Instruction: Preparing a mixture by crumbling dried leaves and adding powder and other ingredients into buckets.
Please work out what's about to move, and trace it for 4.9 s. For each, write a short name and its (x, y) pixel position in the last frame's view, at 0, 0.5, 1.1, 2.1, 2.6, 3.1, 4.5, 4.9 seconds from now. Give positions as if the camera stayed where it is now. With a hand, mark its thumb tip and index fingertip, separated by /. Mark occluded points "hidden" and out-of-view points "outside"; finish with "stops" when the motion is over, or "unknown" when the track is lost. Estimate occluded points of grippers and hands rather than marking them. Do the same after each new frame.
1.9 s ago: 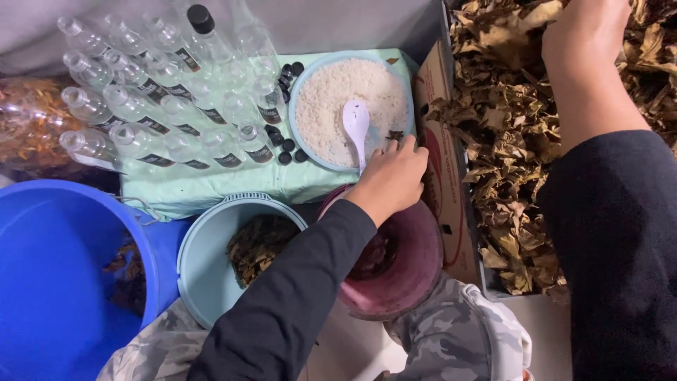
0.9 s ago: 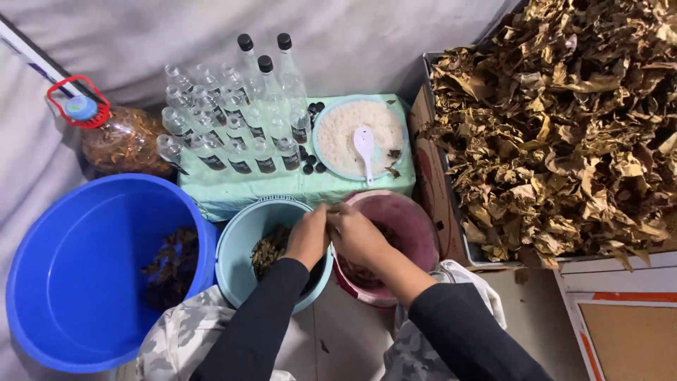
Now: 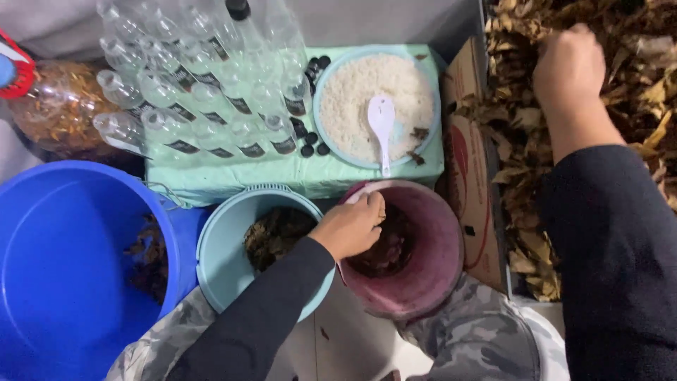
left hand: (379, 229)/(373, 219) (370, 217)/(366, 211) (308, 223)/(307, 212) (376, 208)/(358, 199) (381, 209)/(363, 185) (357, 234)/(361, 187) (348, 200)/(344, 179) (295, 253)/(291, 209)
right hand: (552, 51)/(556, 54) (528, 67)/(528, 77) (331, 253)/(331, 250) (571, 62)/(569, 68) (569, 30)/(569, 25) (376, 219)/(381, 215) (520, 46)/(515, 50) (319, 240)/(317, 238)

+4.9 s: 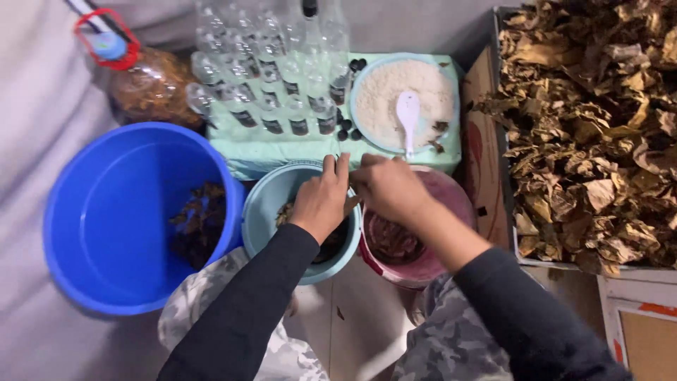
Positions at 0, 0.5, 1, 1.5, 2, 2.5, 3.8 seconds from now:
small bunch of dried leaves: (353, 190) (337, 213) (331, 199) (329, 197) (328, 196) (322, 206) hidden
left hand: (342, 192)/(343, 154) (323, 212)/(327, 207) (316, 196)/(320, 186) (327, 191)/(331, 182) (331, 206)/(321, 203) (317, 224)/(313, 192) (303, 210)/(300, 226)
right hand: (360, 188)/(358, 187) (329, 217)/(331, 213) (318, 202)/(311, 200) (327, 195)/(311, 198) (330, 195)/(324, 201) (313, 231)/(307, 209) (312, 222)/(315, 212)

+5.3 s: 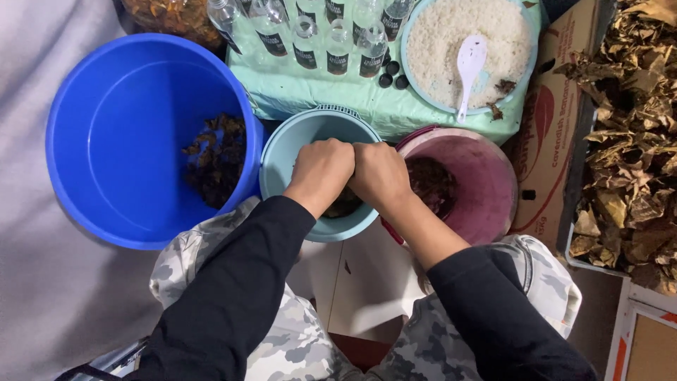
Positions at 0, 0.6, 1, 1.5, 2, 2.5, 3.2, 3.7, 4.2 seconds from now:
left hand: (334, 154)/(332, 175) (335, 151)/(336, 161) (336, 159)/(335, 179) (335, 161)/(337, 171) (339, 164)/(338, 180) (337, 167)/(337, 178) (340, 163)/(343, 150) (342, 161)/(341, 175) (340, 168)/(342, 164)
right hand: (352, 168)/(359, 173) (358, 169)/(357, 161) (359, 167)/(361, 177) (359, 170)/(354, 161) (357, 174)/(355, 168) (358, 170)/(356, 165) (364, 166)/(359, 155) (360, 169)/(357, 173) (364, 172)/(359, 162)

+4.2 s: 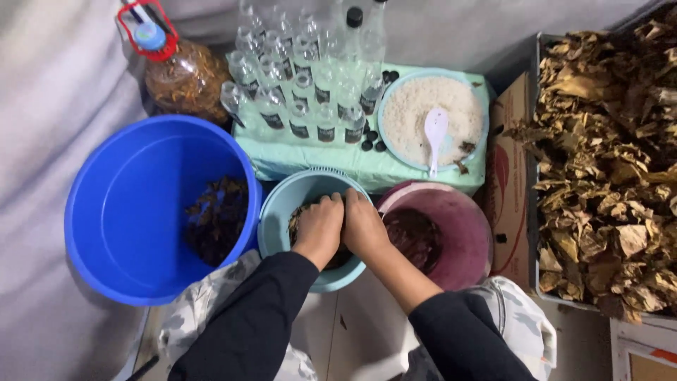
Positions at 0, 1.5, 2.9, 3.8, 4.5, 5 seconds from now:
small brown dried leaf: hidden hidden hidden (506, 88) (364, 206) hidden
left hand: (331, 215)/(332, 211) (330, 223)/(326, 237) (536, 169)/(544, 139) (494, 151)/(484, 103) (355, 226)/(365, 200) (382, 197)/(385, 190)
right hand: (352, 218)/(347, 209) (343, 230)/(347, 230) (587, 99)/(588, 95) (523, 94)/(510, 89) (362, 213)/(363, 217) (460, 165)/(448, 157)

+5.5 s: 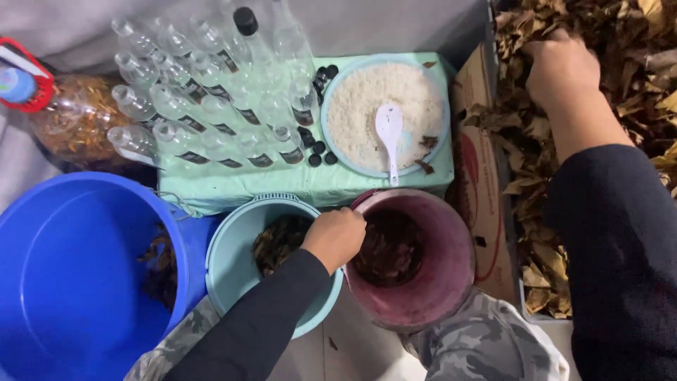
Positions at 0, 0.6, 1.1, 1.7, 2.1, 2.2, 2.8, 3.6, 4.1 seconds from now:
long brown dried leaf: hidden (589, 26) (463, 89) (305, 270) (336, 253) (346, 248) (380, 229) (365, 242) hidden
tan dried leaf piece: hidden hidden hidden hidden hidden hidden (538, 31) (526, 83) (304, 280)
left hand: (344, 231)/(346, 243) (364, 232)/(356, 240) (367, 240)/(345, 243) (292, 262)/(289, 258) (368, 282)/(329, 271) (356, 256)/(334, 262) (359, 231)/(363, 223) (343, 255)/(345, 234) (303, 270)/(288, 264)
right hand: (544, 68)/(525, 45) (614, 30)/(613, 54) (447, 130)/(451, 135) (306, 301)/(308, 301) (382, 245)/(388, 237) (433, 180)/(435, 170) (547, 54)/(540, 24) (538, 92)/(532, 96) (301, 296)/(298, 291)

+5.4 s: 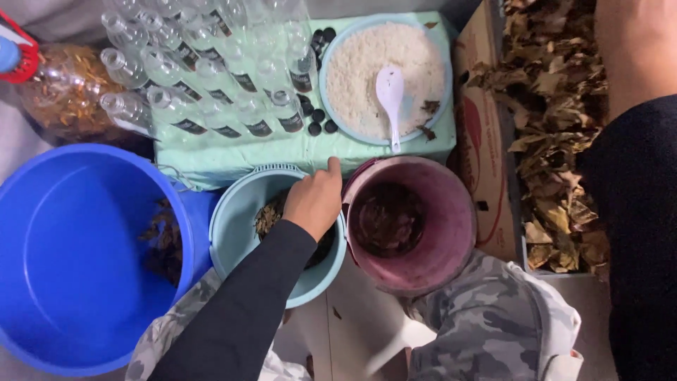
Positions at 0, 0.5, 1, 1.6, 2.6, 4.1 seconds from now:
crumpled yellowish dried leaf: hidden hidden outside (290, 232) (287, 228) (274, 222)
left hand: (323, 189)/(331, 165) (309, 213)/(325, 189) (305, 220)/(316, 197) (277, 242)/(272, 217) (269, 235)/(272, 215) (261, 234)/(257, 197)

